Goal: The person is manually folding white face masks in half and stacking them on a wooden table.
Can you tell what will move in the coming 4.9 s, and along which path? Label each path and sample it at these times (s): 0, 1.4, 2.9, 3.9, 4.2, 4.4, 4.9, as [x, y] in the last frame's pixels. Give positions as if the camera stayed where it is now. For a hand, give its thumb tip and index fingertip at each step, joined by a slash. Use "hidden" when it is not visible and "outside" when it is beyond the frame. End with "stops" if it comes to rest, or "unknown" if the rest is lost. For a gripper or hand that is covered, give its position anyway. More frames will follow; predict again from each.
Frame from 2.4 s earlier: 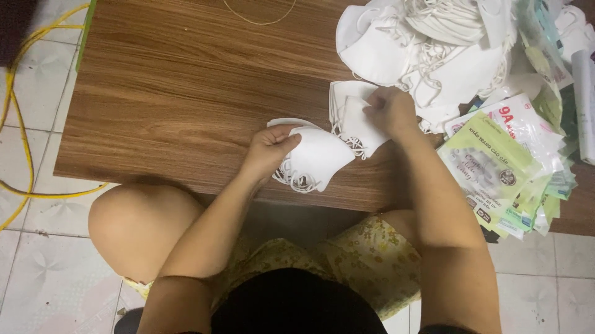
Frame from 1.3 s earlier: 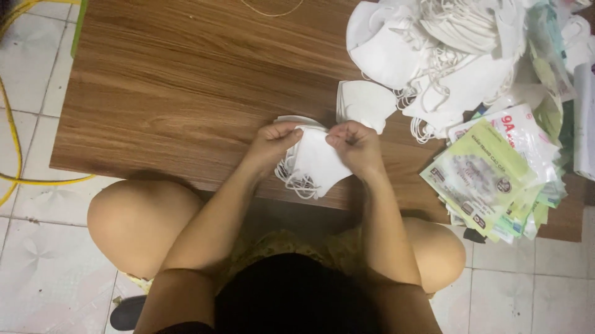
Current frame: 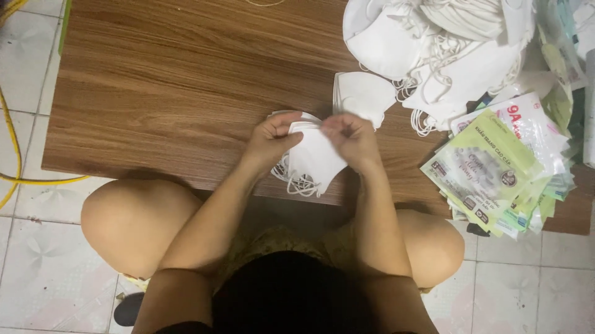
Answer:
stack of white face masks: [303, 160] [297, 156] [305, 145] [306, 152] stops
white face mask: [365, 96] [342, 141] [308, 134] hidden hidden hidden hidden
white face mask: hidden [365, 94] [363, 119] [328, 135] [321, 140] [315, 138] [315, 137]
left hand: [302, 136]/[300, 116] [295, 125]/[300, 128] [287, 115]/[293, 112] [297, 123]/[302, 117] [298, 124]/[304, 121] [292, 120]/[298, 118] [289, 120]/[297, 118]
right hand: [323, 129]/[324, 124] [356, 132]/[358, 125] [385, 105]/[390, 96] [363, 96]/[361, 98] [375, 116]/[387, 89] [369, 117]/[388, 88] [395, 93]/[397, 90]

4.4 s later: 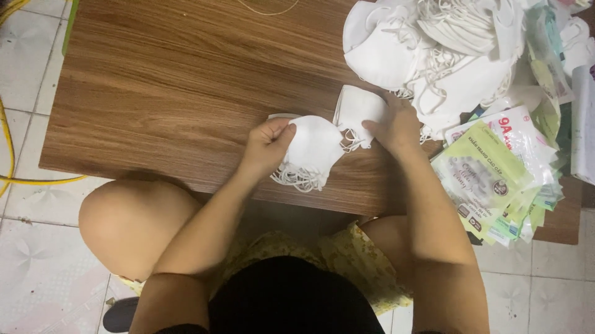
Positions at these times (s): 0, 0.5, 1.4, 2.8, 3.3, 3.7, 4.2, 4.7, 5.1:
white face mask: [360, 111] [364, 112] [326, 145] hidden hidden hidden hidden hidden hidden
white face mask: hidden hidden [354, 99] [323, 142] [314, 144] [314, 145] hidden hidden hidden
white face mask: hidden hidden hidden [356, 105] [356, 105] [359, 109] [335, 137] [318, 149] [320, 147]
left hand: [291, 126]/[297, 124] [289, 126]/[296, 124] [290, 125]/[298, 123] [297, 129]/[298, 122] [290, 135]/[290, 112] [290, 139]/[299, 130] [291, 122]/[296, 127] [292, 129]/[297, 129] [294, 127]/[302, 124]
right hand: [366, 125]/[383, 98] [390, 103]/[392, 100] [344, 125]/[348, 120] [359, 112]/[358, 108] [367, 119]/[384, 96] [381, 105]/[384, 102] [352, 121]/[354, 115] [361, 114]/[360, 110] [362, 116]/[371, 106]

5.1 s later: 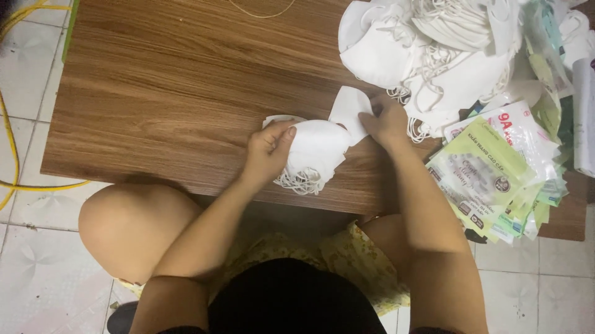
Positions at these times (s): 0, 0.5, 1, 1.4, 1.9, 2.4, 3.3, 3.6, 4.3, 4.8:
stack of white face masks: [309, 158] [308, 154] [309, 156] [311, 157] [312, 159] [297, 156] [361, 108] stops
white face mask: [351, 111] [370, 110] [325, 142] [322, 143] [319, 146] [272, 98] [295, 133] [298, 138] [295, 132] hidden
white face mask: hidden hidden hidden hidden hidden hidden hidden [371, 109] [365, 118] [321, 155]
left hand: [293, 129]/[300, 125] [287, 126]/[294, 123] [289, 126]/[297, 123] [295, 130]/[299, 125] [298, 131]/[300, 118] [240, 99]/[237, 96] [277, 115]/[284, 113] [277, 117]/[285, 117] [280, 119]/[286, 115] [296, 130]/[306, 127]
right hand: [362, 116]/[371, 106] [383, 102]/[391, 95] [333, 133]/[340, 130] [330, 135]/[336, 132] [324, 139]/[331, 135] [296, 155]/[293, 132] [365, 134]/[361, 103] [381, 95]/[385, 83] [371, 106]/[372, 100] [326, 140]/[328, 137]

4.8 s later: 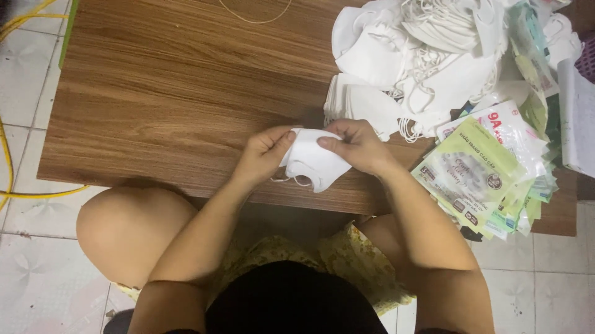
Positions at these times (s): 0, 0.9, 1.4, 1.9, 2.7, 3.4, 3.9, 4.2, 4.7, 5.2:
white face mask: [316, 158] [308, 150] [307, 147] [306, 148] [293, 140] hidden hidden hidden hidden hidden
white face mask: [372, 108] [372, 108] [372, 108] [372, 108] [360, 119] [312, 158] [305, 147] stops
left hand: [291, 134]/[300, 131] [291, 135]/[301, 135] [289, 133]/[299, 134] [289, 134]/[299, 134] [279, 128]/[288, 128] [287, 133]/[295, 130] stops
right hand: [321, 143]/[322, 140] [360, 101]/[362, 94] [357, 111]/[380, 87] [357, 113]/[374, 98] [368, 106]/[370, 102] [311, 140]/[315, 137] [339, 112]/[338, 107] [359, 111]/[378, 89] [356, 113]/[376, 91] [356, 113]/[369, 92]

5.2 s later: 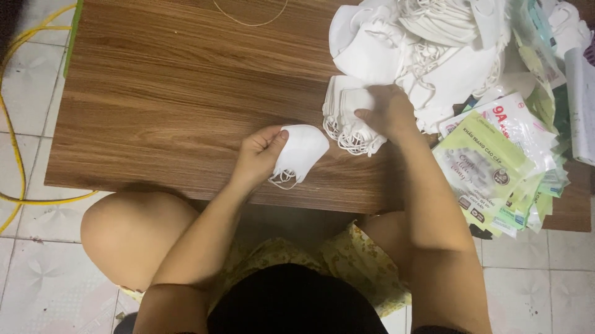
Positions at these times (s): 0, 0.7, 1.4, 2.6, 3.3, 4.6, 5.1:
white face mask: [357, 113] [360, 116] [312, 156] [305, 149] [297, 142] hidden hidden
white face mask: hidden hidden [364, 110] [364, 110] [359, 130] [308, 149] [308, 150]
right hand: [355, 113]/[369, 90] [370, 104]/[372, 95] [311, 138]/[316, 135] [362, 110]/[373, 90] [368, 111]/[372, 102] [359, 110]/[371, 88] [357, 112]/[371, 93]

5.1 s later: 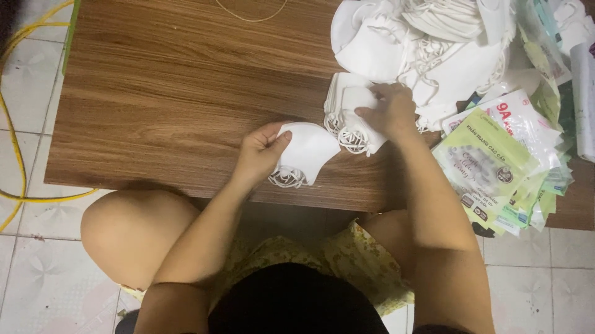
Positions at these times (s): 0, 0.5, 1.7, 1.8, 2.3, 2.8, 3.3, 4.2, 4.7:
white face mask: [359, 112] [359, 113] [314, 157] [313, 157] [309, 153] [309, 154] [304, 148] stops
white face mask: hidden hidden [369, 112] [369, 112] [369, 112] [369, 112] [365, 125] [362, 128] [359, 130]
left hand: [288, 135]/[290, 126] [288, 135]/[289, 125] [285, 130]/[292, 126] [288, 130]/[295, 126] [287, 136]/[290, 120] [285, 141]/[297, 136] [283, 141]/[294, 132] [284, 142]/[295, 134] [289, 136]/[291, 130]
right hand: [358, 111]/[373, 91] [361, 109]/[367, 95] [311, 138]/[315, 134] [309, 139]/[314, 134] [366, 103]/[376, 85] [362, 113]/[379, 93] [372, 109]/[377, 94] [367, 116]/[368, 105] [361, 113]/[368, 102]

